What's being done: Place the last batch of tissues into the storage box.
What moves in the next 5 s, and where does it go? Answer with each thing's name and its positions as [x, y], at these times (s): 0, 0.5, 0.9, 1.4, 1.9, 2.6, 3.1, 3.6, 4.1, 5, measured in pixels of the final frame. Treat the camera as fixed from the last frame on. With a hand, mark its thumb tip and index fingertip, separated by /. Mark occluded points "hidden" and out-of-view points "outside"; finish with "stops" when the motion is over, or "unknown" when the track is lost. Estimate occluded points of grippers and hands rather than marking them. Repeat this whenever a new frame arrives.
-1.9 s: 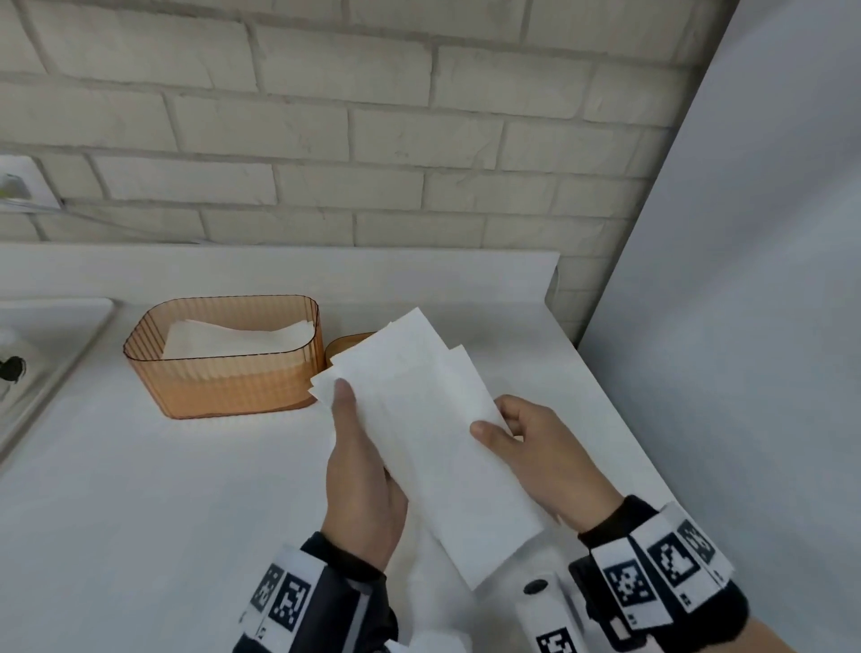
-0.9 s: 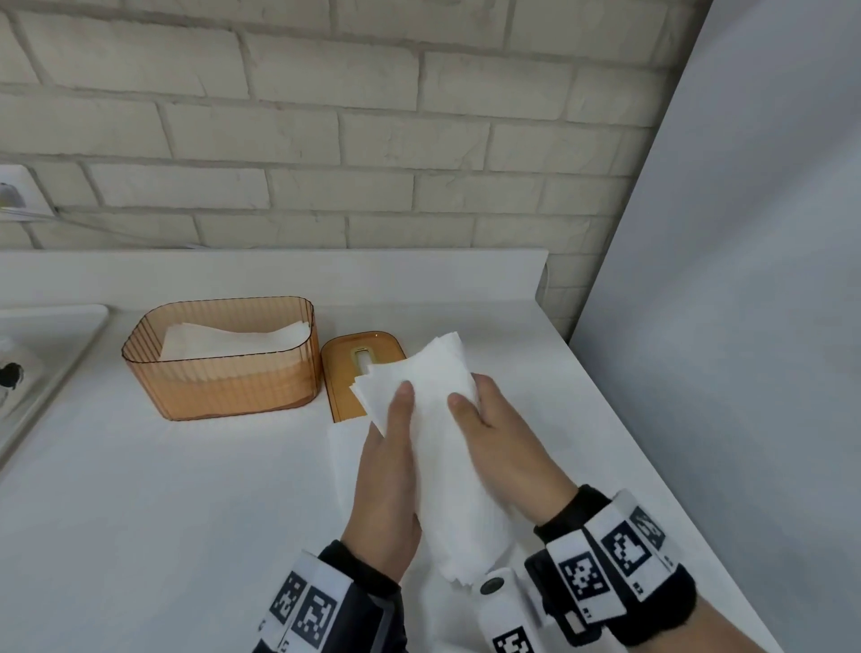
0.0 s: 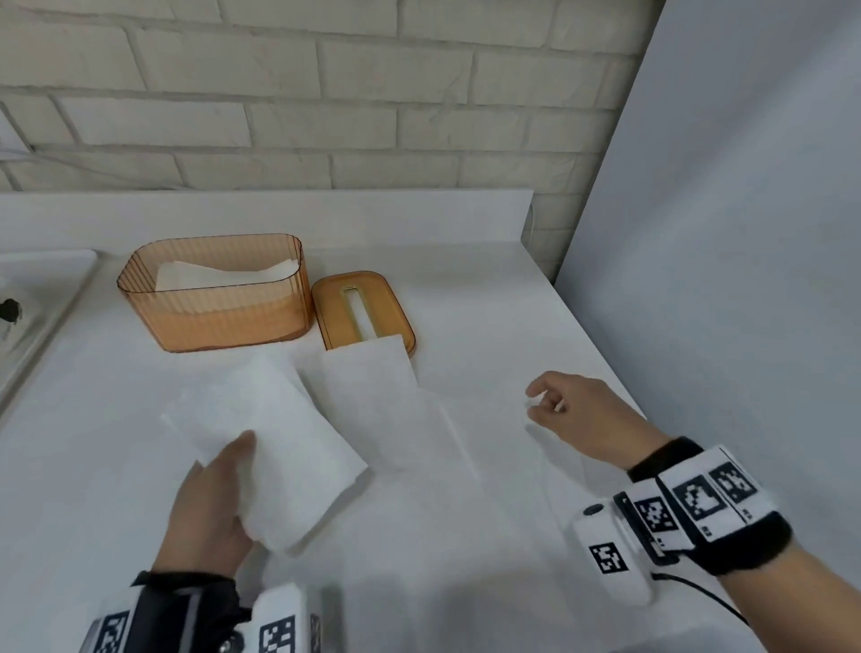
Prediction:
stack of white folded tissues: [272, 444] [264, 465] [267, 461] [266, 459] [267, 458] [267, 459] [268, 460] [273, 463] [276, 461] [295, 444]
white tissue sheet: [491, 464] [467, 467] [466, 446] [452, 495] [446, 503] [450, 501] [438, 440] [427, 443] [437, 361] [503, 465]
left hand: [257, 427]/[268, 411] [247, 450]/[257, 432] [249, 445]/[257, 432] [249, 442]/[257, 431] [248, 440]/[257, 437] [249, 440]/[255, 431] [249, 441]/[257, 436] [254, 444]/[264, 439] [258, 443]/[268, 440] [283, 422]/[298, 418]
right hand: [527, 404]/[523, 394] [490, 414]/[483, 391] [508, 366]/[517, 358] [428, 469]/[431, 459] [430, 485]/[437, 458] [435, 486]/[421, 447] [447, 419]/[461, 420] [438, 422]/[447, 410] [439, 340]/[445, 316] [513, 455]/[566, 427]

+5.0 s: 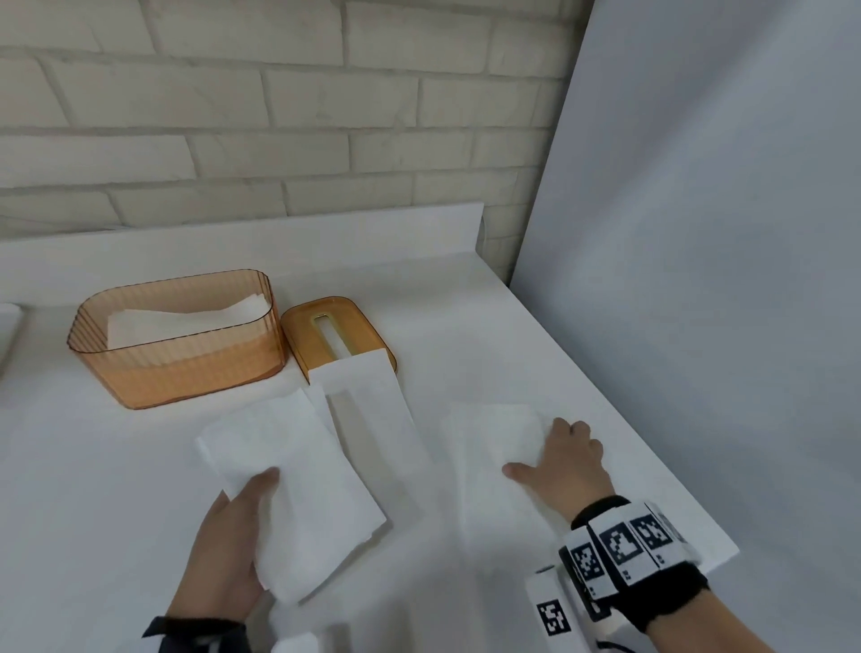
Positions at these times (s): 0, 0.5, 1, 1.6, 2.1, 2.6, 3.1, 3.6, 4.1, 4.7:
stack of white folded tissues: [296, 487] [260, 468] [247, 470] [253, 460] [273, 445] [301, 445] [278, 387] [300, 408] [306, 383] [314, 402]
white tissue sheet: [498, 471] [467, 414] [364, 416] [355, 419] [311, 382] hidden hidden hidden hidden hidden
left hand: [281, 467]/[295, 460] [243, 447]/[257, 440] [224, 448]/[239, 440] [231, 437]/[245, 430] [208, 384]/[279, 375] [294, 410]/[318, 397] [268, 371]/[275, 359] [203, 365]/[236, 351] [255, 398]/[250, 376] [278, 437]/[270, 385]
right hand: [507, 460]/[549, 426] [468, 410]/[468, 396] [372, 406]/[402, 388] [376, 411]/[386, 412] [330, 355]/[317, 335] [310, 380]/[312, 364] [311, 416]/[339, 347] [365, 385]/[352, 371] [362, 382]/[363, 361] [365, 414]/[365, 374]

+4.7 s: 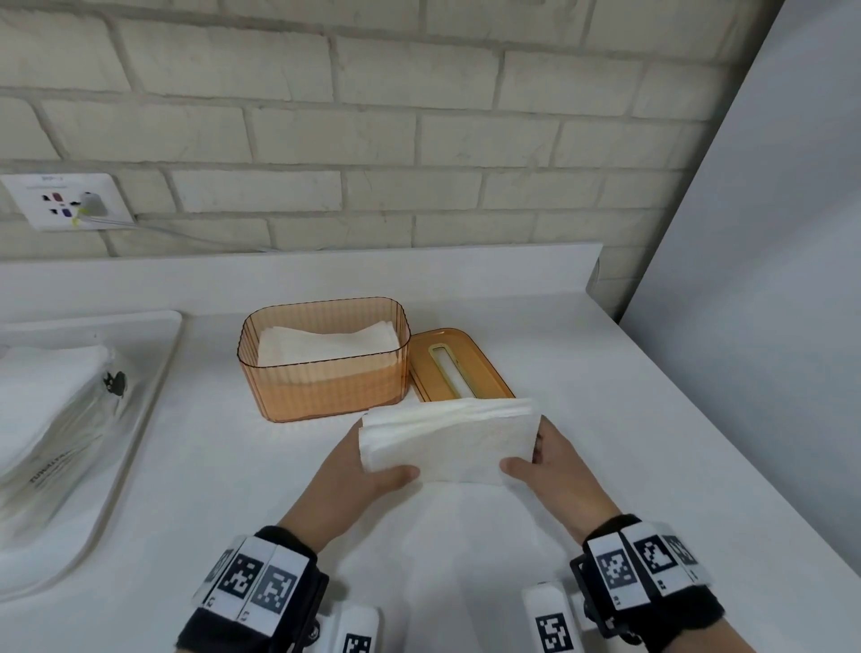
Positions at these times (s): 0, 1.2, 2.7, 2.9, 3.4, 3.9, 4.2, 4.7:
stack of white folded tissues: [451, 439] [436, 405] [446, 443] stops
left hand: [423, 474]/[408, 416] [446, 407]/[440, 391] [411, 394]/[459, 392] [418, 399]/[467, 397] [422, 407]/[473, 410] [417, 401]/[470, 409] [416, 402]/[473, 409] [423, 404]/[476, 408]
right hand: [499, 459]/[499, 415] [477, 426]/[495, 353] [438, 418]/[444, 378] [420, 424]/[433, 387] [449, 421]/[456, 429] [431, 427]/[440, 426] [462, 405]/[465, 415] [443, 416]/[447, 427]

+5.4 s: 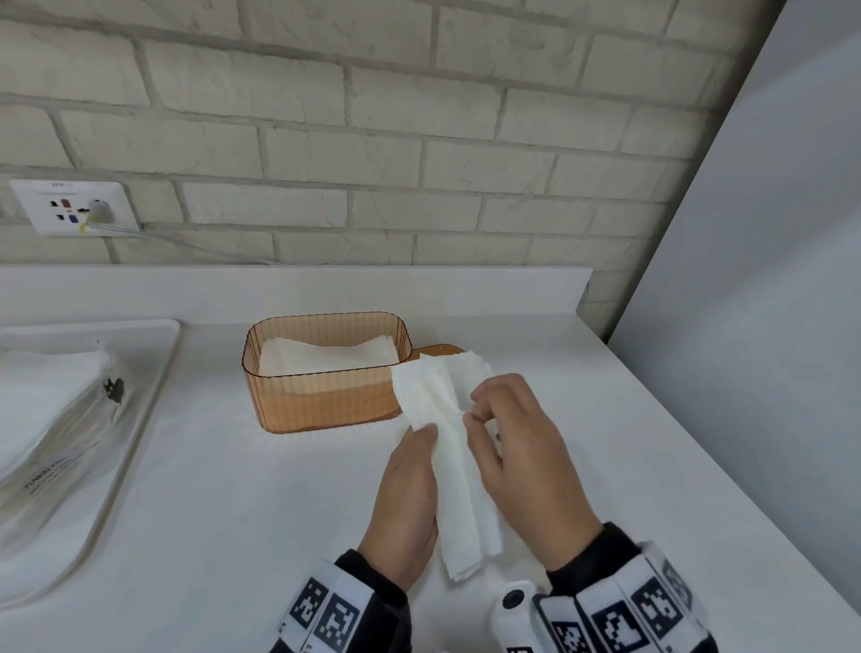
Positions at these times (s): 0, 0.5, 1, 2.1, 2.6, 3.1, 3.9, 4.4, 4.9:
stack of white folded tissues: [452, 458] [447, 436] [431, 409] [438, 415] [447, 447] [467, 428] [449, 459] [444, 456] [429, 404]
left hand: [431, 425]/[468, 420] [431, 421]/[475, 413] [425, 419]/[472, 417] [436, 411]/[470, 415] [441, 391]/[451, 387] [425, 433]/[422, 402] [428, 478]/[423, 460] [420, 474]/[416, 435] [349, 419]/[351, 414]
right hand: [468, 412]/[474, 425] [466, 412]/[469, 419] [427, 428]/[433, 424] [424, 446]/[421, 432] [479, 431]/[474, 404] [522, 426]/[510, 402] [500, 467]/[494, 430] [488, 460]/[481, 418] [480, 394]/[468, 365]

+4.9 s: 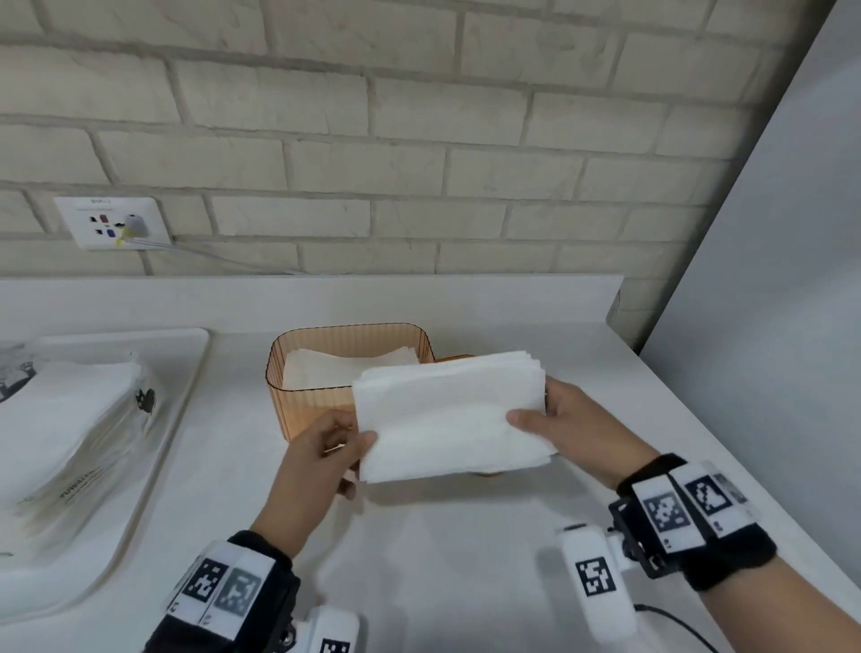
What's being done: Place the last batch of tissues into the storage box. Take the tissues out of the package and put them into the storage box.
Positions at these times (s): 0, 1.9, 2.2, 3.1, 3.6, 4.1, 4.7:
stack of white folded tissues: [452, 417] [262, 524] stops
orange ribbed storage box: [346, 380] [346, 380] [332, 412] [269, 557] [271, 536] [271, 534] [264, 543]

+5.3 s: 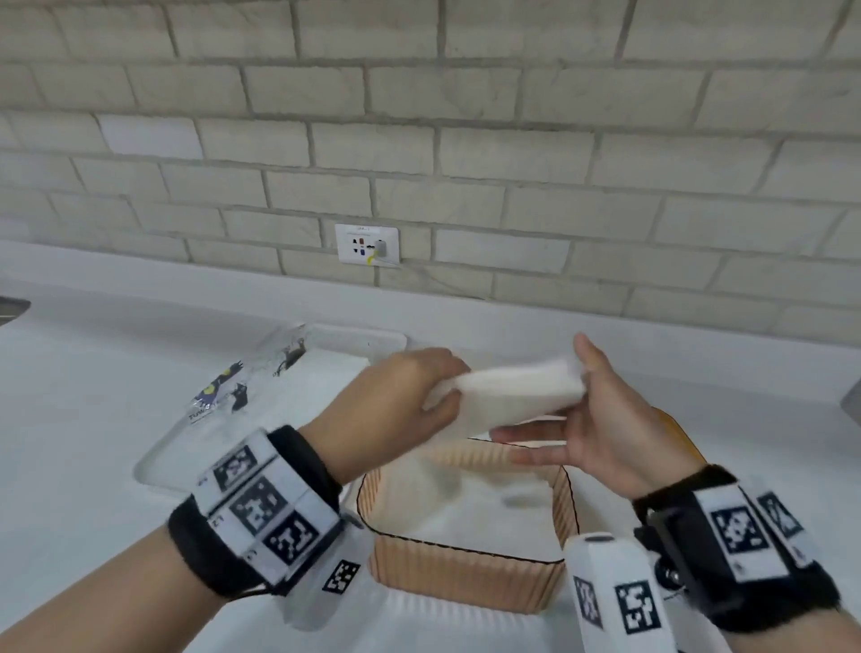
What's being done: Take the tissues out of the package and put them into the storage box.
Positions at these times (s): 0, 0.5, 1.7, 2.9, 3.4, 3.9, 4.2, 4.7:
stack of white tissues: [504, 394] [474, 399] [470, 479] [466, 506] [461, 511] stops
stack of white tissues: hidden hidden [321, 378] [321, 378] [321, 378] [321, 378] [340, 362] [357, 331]
left hand: [459, 386]/[470, 388] [372, 350]/[405, 360] [436, 463]/[410, 365] [420, 514]/[446, 468] [404, 387]/[407, 381] [331, 397]/[318, 394] [315, 389]/[312, 400] [307, 353]/[310, 353]
right hand: [561, 338]/[513, 373] [532, 400]/[524, 361] [525, 461]/[558, 378] [491, 516]/[475, 459] [517, 443]/[504, 434] [540, 439]/[521, 459] [540, 439]/[522, 461] [529, 426]/[519, 427]

